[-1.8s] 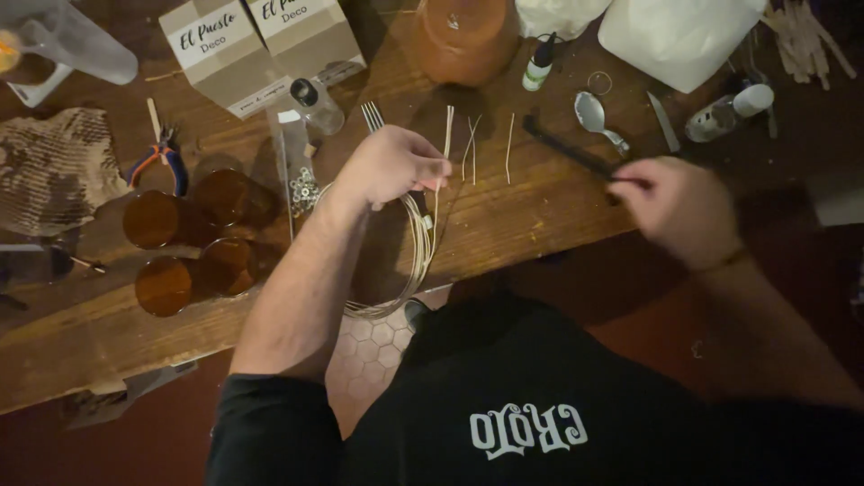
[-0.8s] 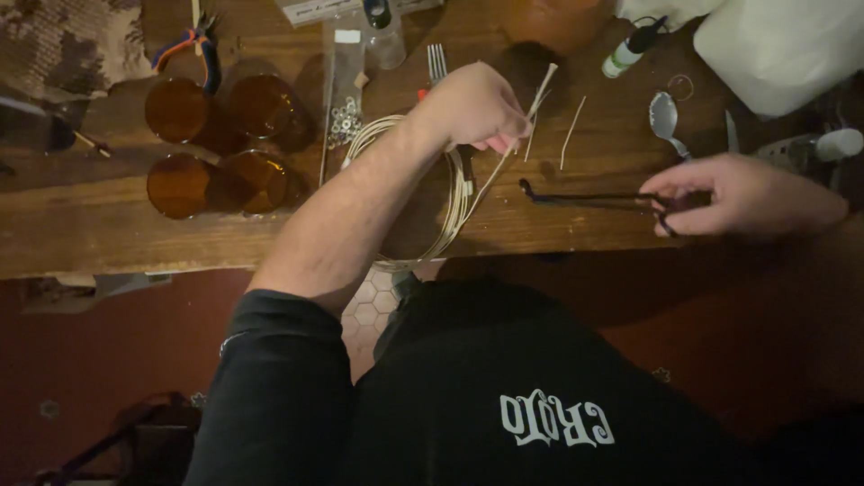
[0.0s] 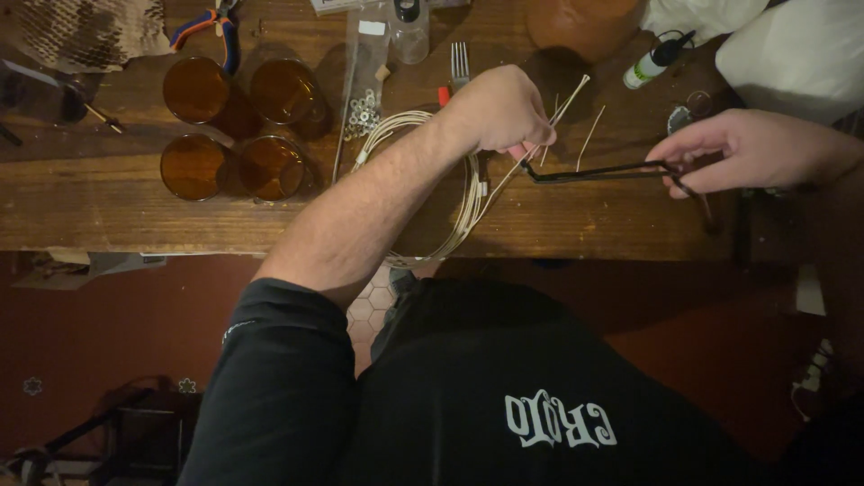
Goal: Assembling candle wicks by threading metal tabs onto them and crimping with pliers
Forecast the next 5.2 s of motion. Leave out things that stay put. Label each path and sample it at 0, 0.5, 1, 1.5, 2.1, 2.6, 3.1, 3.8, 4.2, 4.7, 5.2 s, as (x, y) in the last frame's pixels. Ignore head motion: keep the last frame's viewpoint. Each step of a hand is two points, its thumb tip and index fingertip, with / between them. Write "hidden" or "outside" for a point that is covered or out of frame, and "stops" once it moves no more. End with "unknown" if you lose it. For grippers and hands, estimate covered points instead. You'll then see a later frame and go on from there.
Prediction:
black wick trimmer scissors: (607, 171) (604, 172) (604, 190) (691, 284) (719, 317) (666, 183) (543, 104) (521, 109) (515, 110) (511, 106) (539, 110)
left hand: (551, 139)/(545, 151) (554, 142)/(536, 155) (555, 145)/(543, 158) (577, 151)/(565, 165) (591, 152)/(566, 173) (561, 134)/(551, 147) (503, 192)/(500, 188) (500, 203)/(498, 198) (506, 203)/(502, 199) (498, 201)/(503, 193) (490, 150)/(488, 158)
right hand: (680, 193)/(641, 169) (673, 187)/(637, 178) (671, 210)/(646, 204) (706, 303)/(669, 279) (724, 337)/(694, 318) (653, 240)/(654, 233) (518, 167)/(536, 147) (507, 169)/(525, 146) (505, 169)/(522, 145) (506, 168)/(523, 144) (555, 176)/(551, 159)

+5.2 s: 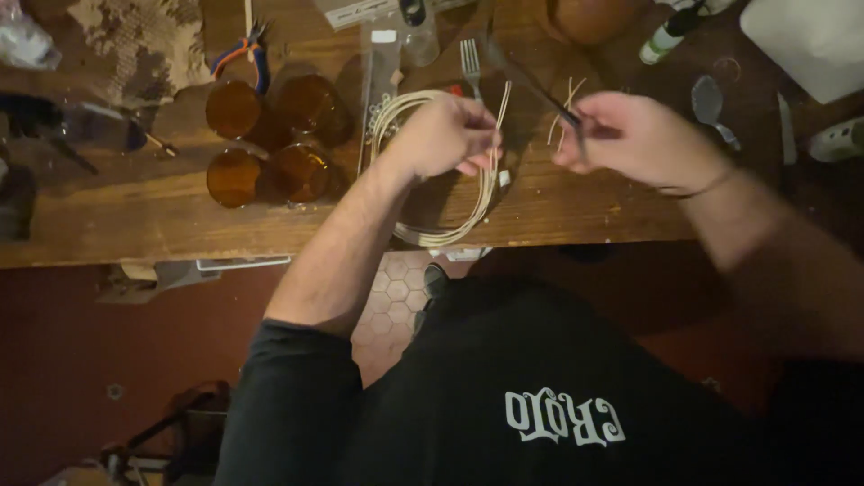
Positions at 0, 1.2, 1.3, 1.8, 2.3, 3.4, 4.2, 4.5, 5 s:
coil of wick string: (435, 173) (431, 172) (430, 172) (431, 171) (430, 173) (426, 171) (426, 171) (433, 168) (418, 162)
black wick trimmer scissors: (543, 94) (594, 170) (592, 167) (581, 155) (580, 150) (717, 271) (711, 168) (695, 136) (694, 141)
pair of cut wicks: hidden hidden hidden hidden hidden (563, 143) (585, 117) stops
left hand: (499, 139)/(497, 147) (497, 128)/(499, 138) (498, 130)/(500, 141) (500, 134)/(503, 144) (503, 133)/(505, 145) (549, 154)/(545, 163) (572, 183)/(554, 199) (495, 234)/(479, 214) (461, 237)/(456, 225)
right hand: (564, 158)/(560, 142) (671, 174)/(624, 158) (666, 164)/(620, 148) (654, 155)/(604, 124) (654, 149)/(600, 119) (725, 296)/(691, 276) (725, 221)/(731, 199) (705, 194)/(717, 176) (734, 184)/(742, 176)

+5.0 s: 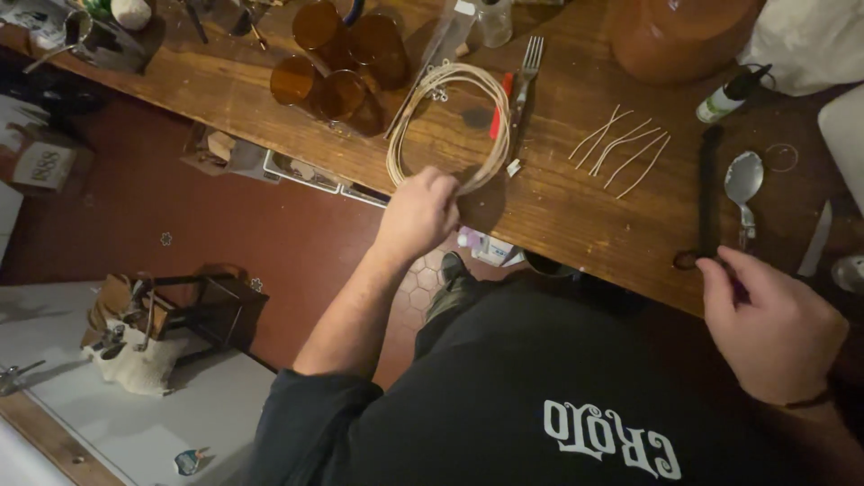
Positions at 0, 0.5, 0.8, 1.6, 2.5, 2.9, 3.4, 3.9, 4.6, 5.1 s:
coil of wick string: (450, 128) (370, 88) (233, 104) (191, 74) stops
amber glass jar: (348, 99) (348, 99) (348, 99) (348, 99) (348, 99) (342, 103) (376, 141) (440, 167) (445, 156) (453, 159)
left hand: (450, 203)/(451, 192) (332, 167)/(334, 160) (196, 209)/(182, 192) (197, 113)/(197, 107) (262, 120)/(266, 128) (371, 126)/(315, 108) (394, 168)/(346, 130) (439, 189)/(428, 136) (436, 197)/(433, 131) (434, 192)/(438, 135)
right hand: (713, 256)/(725, 251) (617, 282)/(620, 278) (571, 278)/(570, 271) (435, 221)/(433, 217) (568, 282)/(562, 286) (634, 306)/(627, 317) (640, 320)/(638, 331) (608, 301)/(612, 314) (480, 144)/(478, 115) (493, 122)/(541, 84)

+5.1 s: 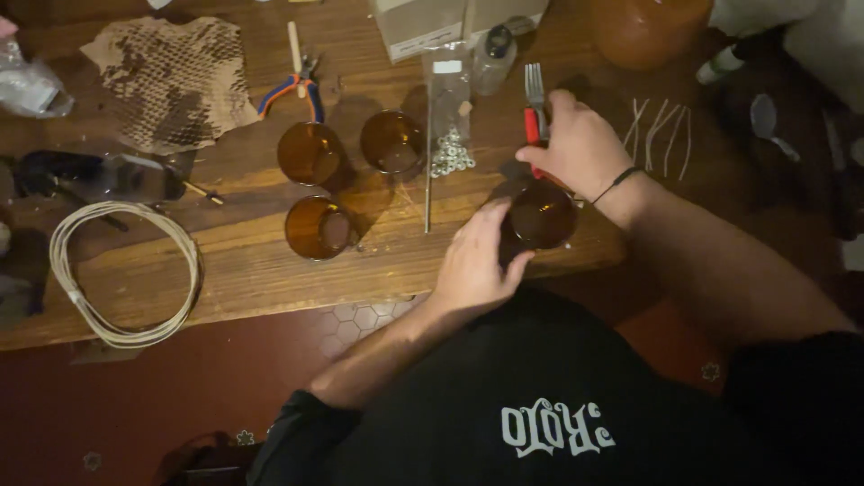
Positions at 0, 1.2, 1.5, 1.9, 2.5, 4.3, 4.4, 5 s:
amber glass jar: (541, 216) (536, 214) (535, 222) (540, 221) (541, 218) (593, 174) stops
wooden-handled fork: (539, 105) (326, 75) (279, 69) (248, 56) stops
flat red tool: (532, 135) (291, 64) (261, 65) (233, 60) stops
left hand: (531, 255)/(510, 200) (525, 249)/(516, 193) (527, 251)/(517, 198) (520, 254)/(509, 204) (552, 260)/(514, 193) unknown
right hand: (521, 158)/(553, 104) (284, 45)/(301, 55) (283, 33)/(287, 49) outside/(387, 12) (744, 217)/(734, 207) (716, 200)/(718, 184) (710, 199)/(714, 185) (707, 218)/(703, 211)

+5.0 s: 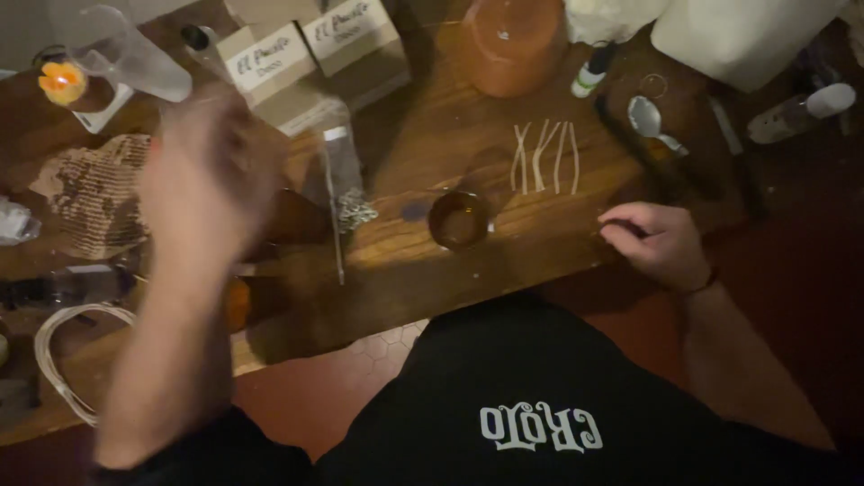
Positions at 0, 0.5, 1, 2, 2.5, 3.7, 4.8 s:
small glue bottle with green and white label: (593, 70) (593, 70) (593, 70) (581, 71) (569, 88) (557, 95) (557, 95)
left hand: (274, 145)/(252, 110) (480, 269)/(420, 199) (493, 256)/(440, 192) (426, 250)/(417, 234) (430, 253)/(421, 238) (395, 277)/(397, 254) (356, 231)/(346, 230)
right hand: (606, 228)/(601, 221) (604, 245)/(605, 242) (606, 243)/(606, 240) (582, 86)/(590, 68) (584, 99)/(566, 70) (650, 145)/(686, 169) (584, 245)/(590, 259)

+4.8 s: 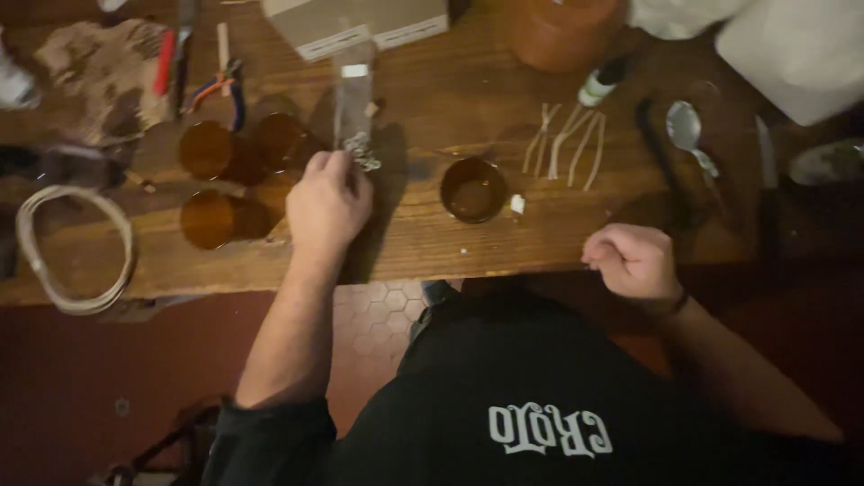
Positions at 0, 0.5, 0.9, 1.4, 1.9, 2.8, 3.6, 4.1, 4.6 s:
single cut wick: (598, 153) (598, 153) (588, 164) (553, 140) (524, 154) (488, 158) (507, 136) (498, 145) (490, 155)
small metal wick tab: hidden hidden (387, 191) (496, 106) (518, 105) (481, 159) (482, 186) (472, 190) (475, 204)
left hand: (358, 178)/(349, 175) (361, 191)/(360, 185) (377, 197)/(384, 186) (492, 112)/(492, 96) (512, 113)/(518, 90) (484, 155)/(495, 147) (480, 210)/(490, 167) (475, 201)/(477, 190) (471, 211)/(482, 209)
right hand: (585, 246)/(588, 262) (600, 187)/(599, 185) (585, 173)/(594, 177) (552, 123)/(549, 135) (521, 132)/(524, 118) (509, 135)/(503, 129) (536, 92)/(537, 95) (534, 94)/(537, 106) (507, 103)/(508, 118)

